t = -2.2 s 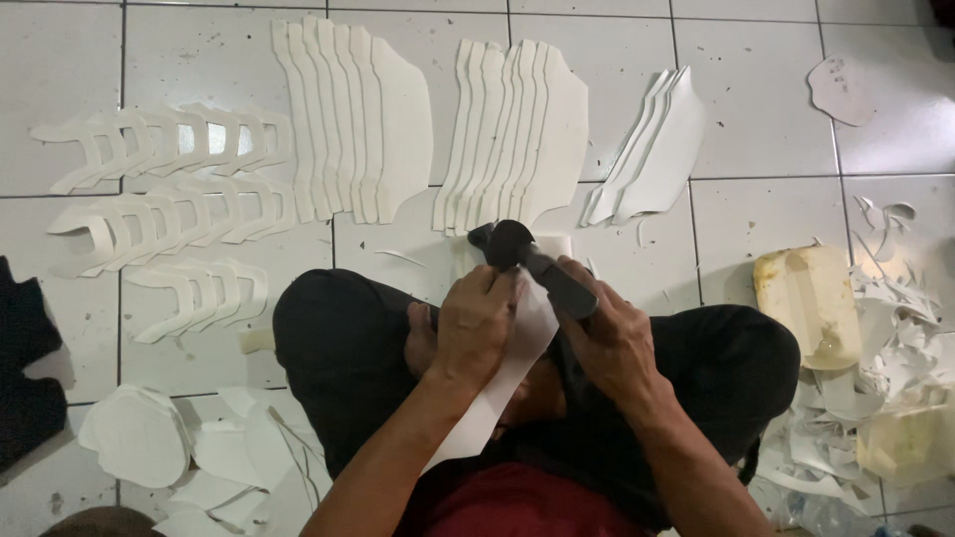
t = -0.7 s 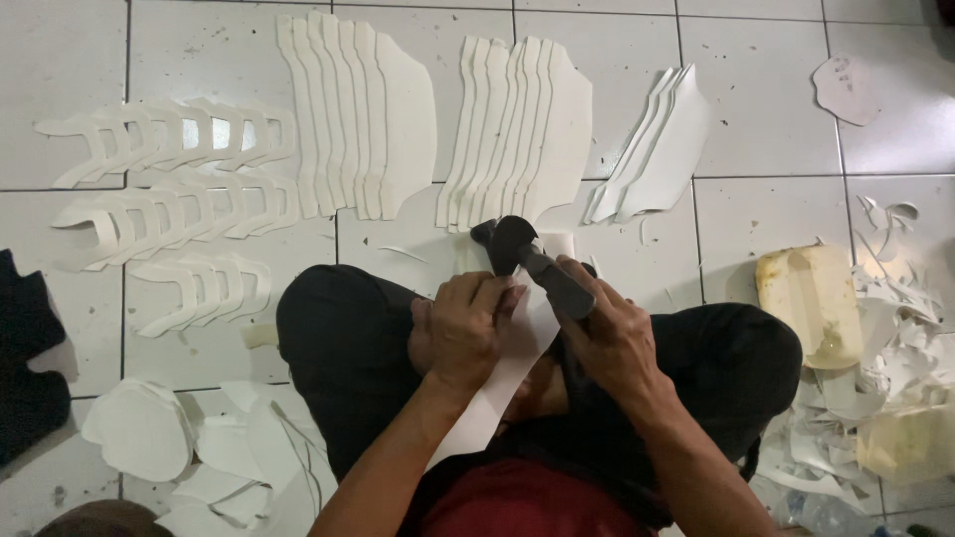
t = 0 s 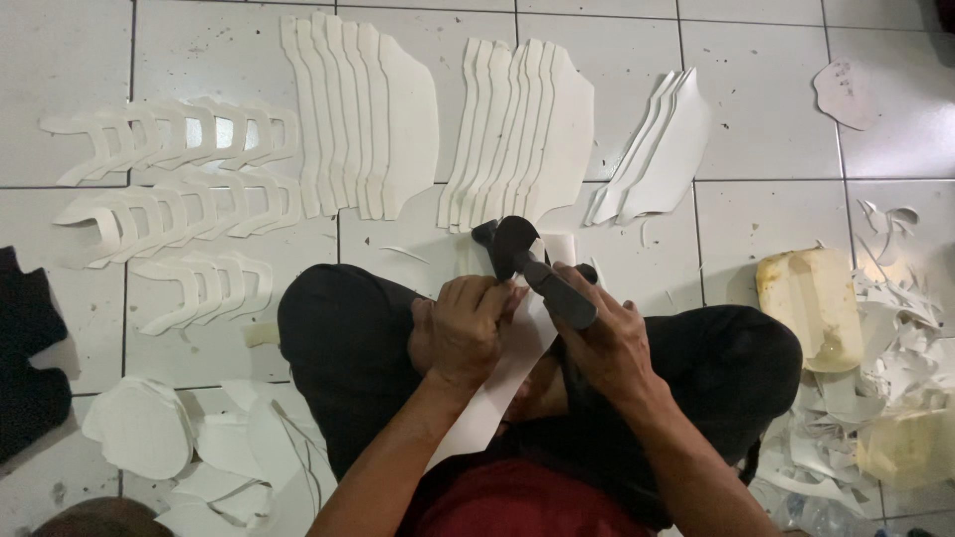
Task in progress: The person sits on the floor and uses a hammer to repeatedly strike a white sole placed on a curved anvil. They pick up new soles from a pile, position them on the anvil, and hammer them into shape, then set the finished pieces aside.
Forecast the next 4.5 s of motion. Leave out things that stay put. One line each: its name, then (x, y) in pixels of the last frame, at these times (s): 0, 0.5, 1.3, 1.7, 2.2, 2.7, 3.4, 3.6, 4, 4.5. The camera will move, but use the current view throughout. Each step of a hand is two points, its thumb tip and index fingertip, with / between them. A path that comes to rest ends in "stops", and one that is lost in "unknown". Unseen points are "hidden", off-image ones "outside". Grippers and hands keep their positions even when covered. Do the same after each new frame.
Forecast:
dark cobbler's hammer: (560, 295) (552, 308) (558, 298) (566, 305) (536, 308) (621, 279) (626, 302) (621, 304) (797, 217) (669, 258)
white shoe piece: (503, 362) (503, 364) (505, 365) (503, 370) (494, 376) (508, 364) (529, 365) (530, 367) (636, 264) (550, 232)
left hand: (507, 286)/(507, 294) (509, 285)/(505, 299) (518, 293)/(512, 289) (516, 292)/(510, 293) (513, 294)/(504, 299) (511, 298)/(492, 291) (516, 326)/(510, 306) (529, 323)/(520, 309) (528, 343)/(531, 331) (522, 274)/(527, 254)
right hand: (552, 309)/(557, 265) (554, 322)/(548, 281) (557, 320)/(556, 266) (564, 319)/(564, 272) (549, 324)/(540, 274) (586, 290)/(598, 293) (568, 325)/(596, 308) (569, 327)/(598, 313) (727, 207)/(767, 208) (639, 275)/(638, 281)

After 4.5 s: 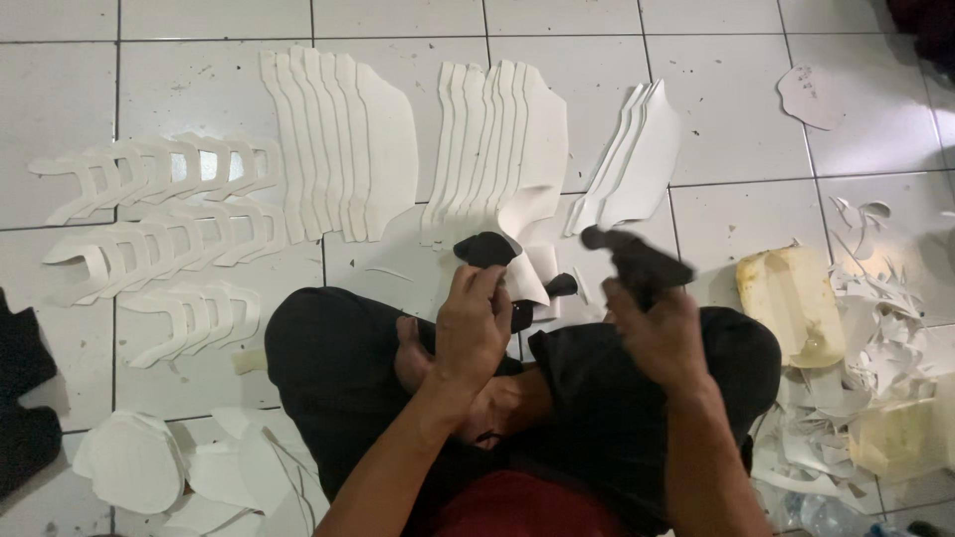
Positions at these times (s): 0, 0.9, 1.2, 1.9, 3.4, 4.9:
dark cobbler's hammer: (639, 265) (543, 309) (546, 310) (549, 289) (557, 288) (541, 281)
right hand: (611, 283)/(611, 289) (537, 335)/(537, 300) (535, 333)/(538, 301) (540, 308)/(551, 282) (544, 296)/(556, 266) (546, 305)/(547, 273)

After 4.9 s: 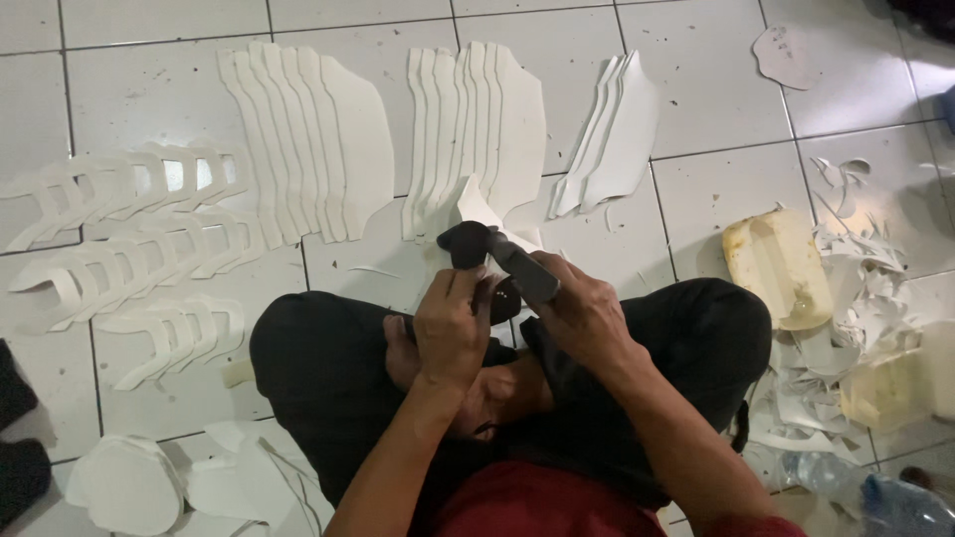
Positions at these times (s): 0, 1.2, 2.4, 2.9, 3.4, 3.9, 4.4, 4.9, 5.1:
dark cobbler's hammer: (524, 268) (520, 279) (524, 276) (520, 286) (531, 271) (522, 283) (525, 280) (520, 298) (535, 291)
right hand: (531, 292)/(530, 259) (533, 297)/(533, 275) (523, 299)/(519, 269) (533, 306)/(522, 276) (527, 286)/(531, 262) (518, 301)/(521, 274) (520, 300)/(522, 272) (517, 314)/(519, 283) (524, 301)/(525, 273)

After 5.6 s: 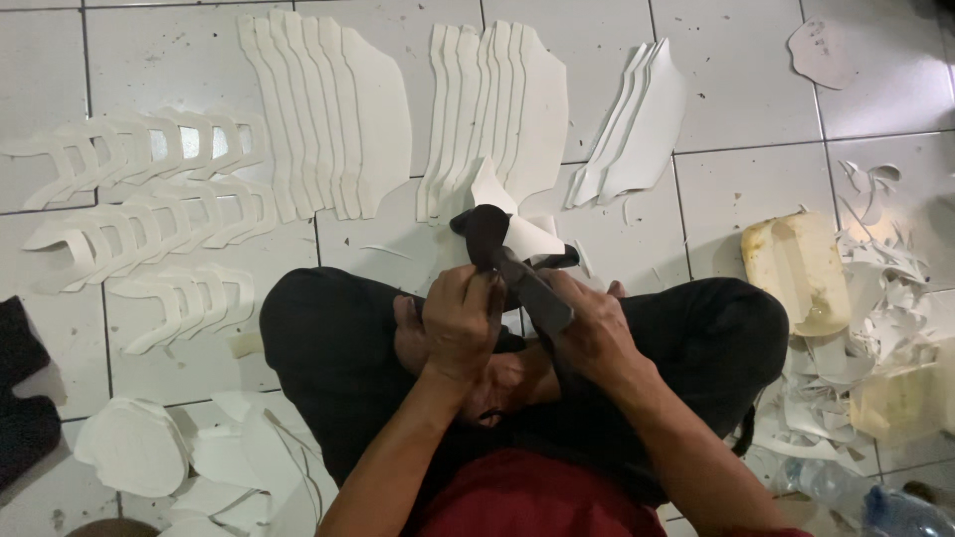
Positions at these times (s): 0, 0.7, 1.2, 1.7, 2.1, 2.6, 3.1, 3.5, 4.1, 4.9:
dark cobbler's hammer: (533, 292) (540, 298) (531, 297) (615, 246) (617, 239) (601, 256) (591, 268) stops
white shoe piece: (522, 233) (523, 233) (517, 233) (508, 228) (530, 238) (573, 346) (549, 366) (614, 324) (611, 309) (652, 128)
left hand: (500, 268)/(490, 284) (506, 278)/(498, 278) (505, 285)/(490, 265) (513, 268)/(510, 247) (544, 248)/(543, 240) (595, 338)/(614, 314) (578, 308)/(577, 279) (598, 383)/(583, 382) (559, 369)/(560, 370) (554, 375)/(534, 373)
right hand: (538, 311)/(535, 284) (538, 308)/(536, 283) (541, 324)/(535, 293) (598, 257)/(597, 260) (608, 226)/(604, 239) (597, 242)/(587, 254) (612, 405)/(571, 350) (675, 291)/(683, 271) (649, 305)/(664, 268) (653, 217)/(651, 218)

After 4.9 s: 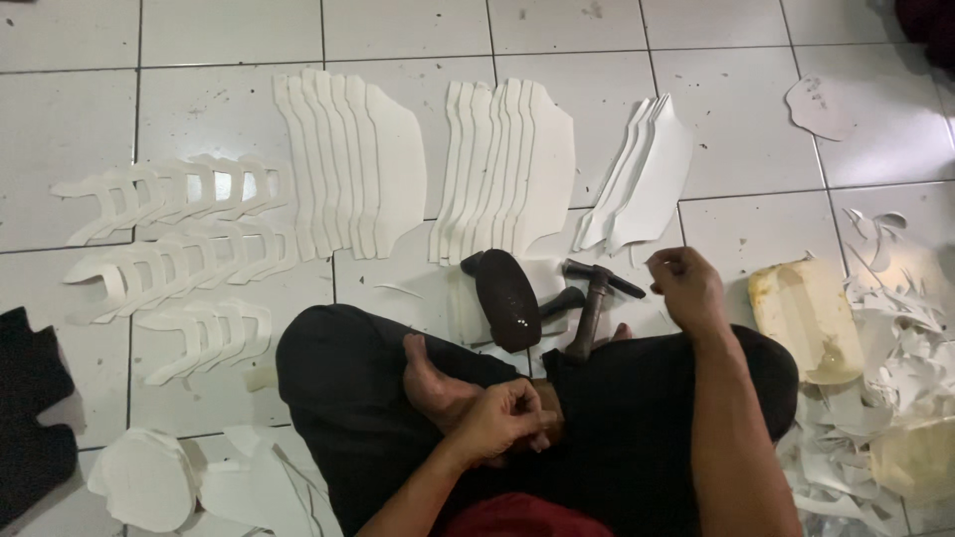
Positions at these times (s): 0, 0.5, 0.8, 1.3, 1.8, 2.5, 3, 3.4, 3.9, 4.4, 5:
dark cobbler's hammer: (592, 304) (587, 307) (586, 303) (591, 299) (593, 290) (599, 285) (603, 286) (604, 289) (607, 279) (625, 275) (627, 294)
white shoe piece: (398, 169) (398, 169) (398, 169) (398, 169) (398, 169) (392, 177) (426, 255) (444, 454) (446, 462) (459, 464) (500, 394)
left hand: (557, 416)/(538, 414) (545, 412)/(540, 420) (478, 393)/(485, 409) (421, 273)/(421, 274) (396, 222)/(376, 205) (397, 226)/(388, 217) (391, 252)/(395, 227) (425, 477)/(439, 458) (474, 361)/(446, 349) (482, 375)/(479, 362) (516, 307)/(517, 296)
right hand: (653, 262)/(653, 262) (590, 303)/(594, 301) (592, 292)/(598, 301) (586, 298)/(603, 299) (586, 289)/(604, 289) (571, 280)/(599, 282) (575, 275)/(588, 295) (596, 285)/(591, 303) (590, 283)/(611, 278) (609, 273)/(618, 274) (612, 305)/(633, 286)

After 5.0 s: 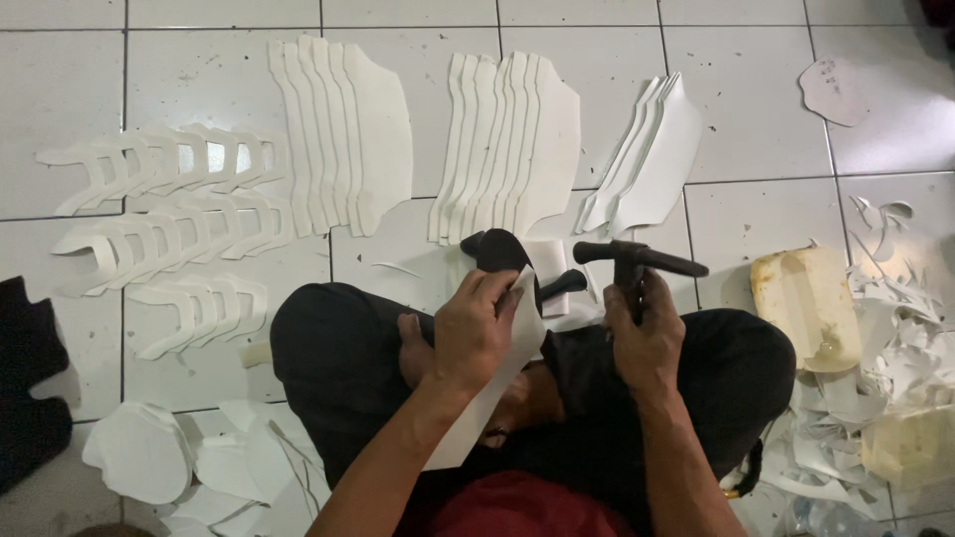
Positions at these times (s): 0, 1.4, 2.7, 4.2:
dark cobbler's hammer: (628, 277) (578, 288) (554, 295) (551, 301)
left hand: (516, 288)/(517, 277) (508, 287)/(522, 271) (512, 289)/(513, 281) (509, 305)/(495, 288)
right hand: (612, 289)/(635, 270) (555, 302)/(573, 256) (545, 314)/(554, 264) (542, 324)/(550, 271)

